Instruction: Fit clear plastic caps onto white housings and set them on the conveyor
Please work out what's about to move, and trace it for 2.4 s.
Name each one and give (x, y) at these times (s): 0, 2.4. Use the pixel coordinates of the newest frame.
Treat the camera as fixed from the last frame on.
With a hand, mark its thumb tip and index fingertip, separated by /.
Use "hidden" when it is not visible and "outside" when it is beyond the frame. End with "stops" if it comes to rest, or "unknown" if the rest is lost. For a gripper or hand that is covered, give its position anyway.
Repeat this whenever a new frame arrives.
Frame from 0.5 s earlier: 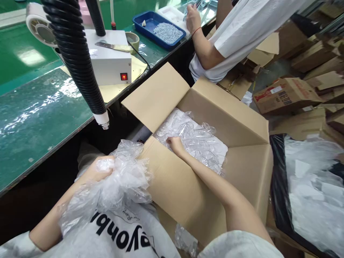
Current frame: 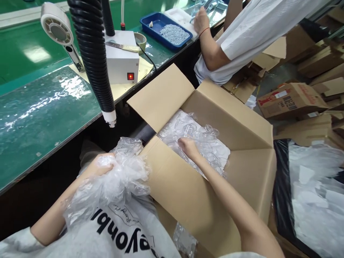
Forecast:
bunch of crumpled clear plastic bags: (114, 179) (125, 191)
left hand: (115, 167)/(113, 167) (140, 170)/(129, 168)
right hand: (182, 141)/(179, 142) (158, 142)/(158, 137)

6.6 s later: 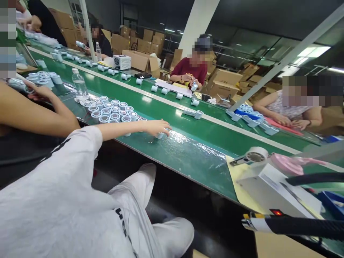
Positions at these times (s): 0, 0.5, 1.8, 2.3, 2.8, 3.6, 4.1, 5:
white cylindrical housing with wires: (166, 130) (163, 124) (174, 185) (175, 184) (181, 185) (186, 187) stops
clear plastic cap: hidden (207, 233) (194, 193) (198, 198) (188, 196) (190, 199) (191, 201) (190, 202)
left hand: (157, 135)/(166, 139) (160, 133)/(167, 127) (181, 183)/(179, 189) (180, 182)/(178, 189) (174, 198)/(187, 188) (178, 198)/(194, 188) (175, 200)/(196, 191) (172, 199)/(196, 190)

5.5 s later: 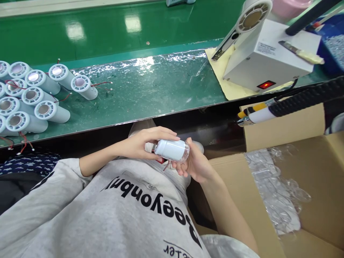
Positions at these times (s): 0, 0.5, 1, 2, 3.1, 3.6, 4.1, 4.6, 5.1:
white cylindrical housing with wires: (170, 150) (170, 149) (170, 152) (170, 152) hidden (122, 23) stops
clear plastic cap: (181, 151) (179, 151) (176, 154) (176, 153) hidden (123, 27) stops
white cylindrical housing with wires: (84, 87) (84, 87) (84, 87) (84, 87) (84, 87) (84, 87) (121, 120) (162, 137) (166, 138)
clear plastic cap: hidden hidden hidden hidden hidden hidden (194, 150) (176, 140) (178, 141)
left hand: (164, 163)/(182, 142) (162, 166)/(180, 134) (160, 164)/(179, 133) (160, 166)/(178, 139) unknown
right hand: (185, 135)/(170, 158) (173, 163)/(179, 138) (173, 166)/(170, 142) (178, 160)/(174, 141) unknown

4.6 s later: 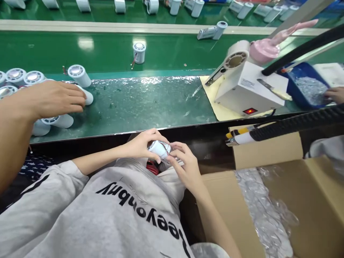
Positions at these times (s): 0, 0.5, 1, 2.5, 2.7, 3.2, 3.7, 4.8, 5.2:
white cylindrical housing with wires: (159, 150) (162, 152) (164, 156) (195, 155) (190, 158) (184, 162) (181, 164) (204, 149) (221, 148)
clear plastic cap: (171, 154) (173, 155) (175, 160) (200, 163) (195, 165) (190, 166) (187, 169) (204, 156) (216, 155)
left hand: (163, 162)/(169, 145) (161, 162)/(170, 141) (159, 171)/(173, 142) (182, 167)/(198, 145) (176, 171)/(195, 150) (169, 176)/(192, 155) (167, 176)/(192, 156) (194, 157)/(212, 140) (214, 155)/(220, 144)
right hand: (168, 156)/(168, 161) (165, 165)/(167, 151) (167, 170)/(173, 154) (188, 169)/(197, 155) (186, 172)/(193, 156) (190, 171)/(188, 157) (197, 158)/(181, 162) (207, 144)/(192, 153) (220, 144)/(210, 156)

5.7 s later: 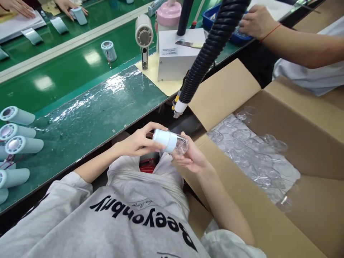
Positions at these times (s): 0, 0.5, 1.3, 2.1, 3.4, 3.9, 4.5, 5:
white cylindrical housing with wires: (164, 140) (154, 148) (143, 162) (74, 179) hidden hidden hidden hidden
clear plastic cap: (180, 145) (170, 151) (155, 162) (129, 153) (139, 173) (124, 176) (125, 169) (123, 172)
white cylindrical housing with wires: (13, 177) (13, 177) (13, 177) (13, 177) (15, 184) (63, 194) (111, 176) (108, 179)
left hand: (157, 152)/(165, 153) (147, 161)/(152, 161) (138, 181)/(142, 148) (88, 191)/(59, 181) (31, 173)/(18, 182) (54, 181)/(72, 180) (122, 186)/(121, 162) (114, 189)/(116, 160)
right hand: (177, 128)/(172, 150) (166, 134)/(166, 159) (156, 150)/(143, 156) (130, 157)/(131, 143) (138, 166)/(141, 174) (127, 183)/(117, 173) (121, 169)/(127, 176) (124, 185)/(115, 171)

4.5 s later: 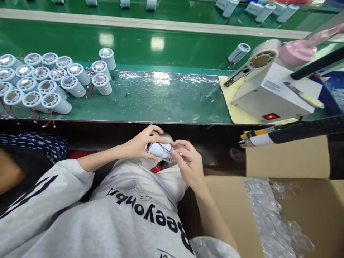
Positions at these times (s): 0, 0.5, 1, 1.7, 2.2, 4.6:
clear plastic cap: (173, 153) (173, 154) (174, 158) (173, 161) (174, 160) (137, 50)
white cylindrical housing with wires: (160, 150) (160, 151) (160, 156) (162, 158) (162, 158) (138, 46)
white cylindrical housing with wires: hidden hidden (93, 100) (93, 100) (93, 100) (86, 96)
left hand: (161, 164)/(168, 144) (160, 162)/(169, 141) (155, 172)/(172, 146) (154, 172)/(173, 148) (156, 170)/(171, 150) (104, 106)/(96, 100)
right hand: (171, 150)/(169, 159) (164, 164)/(167, 149) (165, 169)/(170, 150) (176, 152)/(168, 157) (176, 147)/(163, 168) unknown

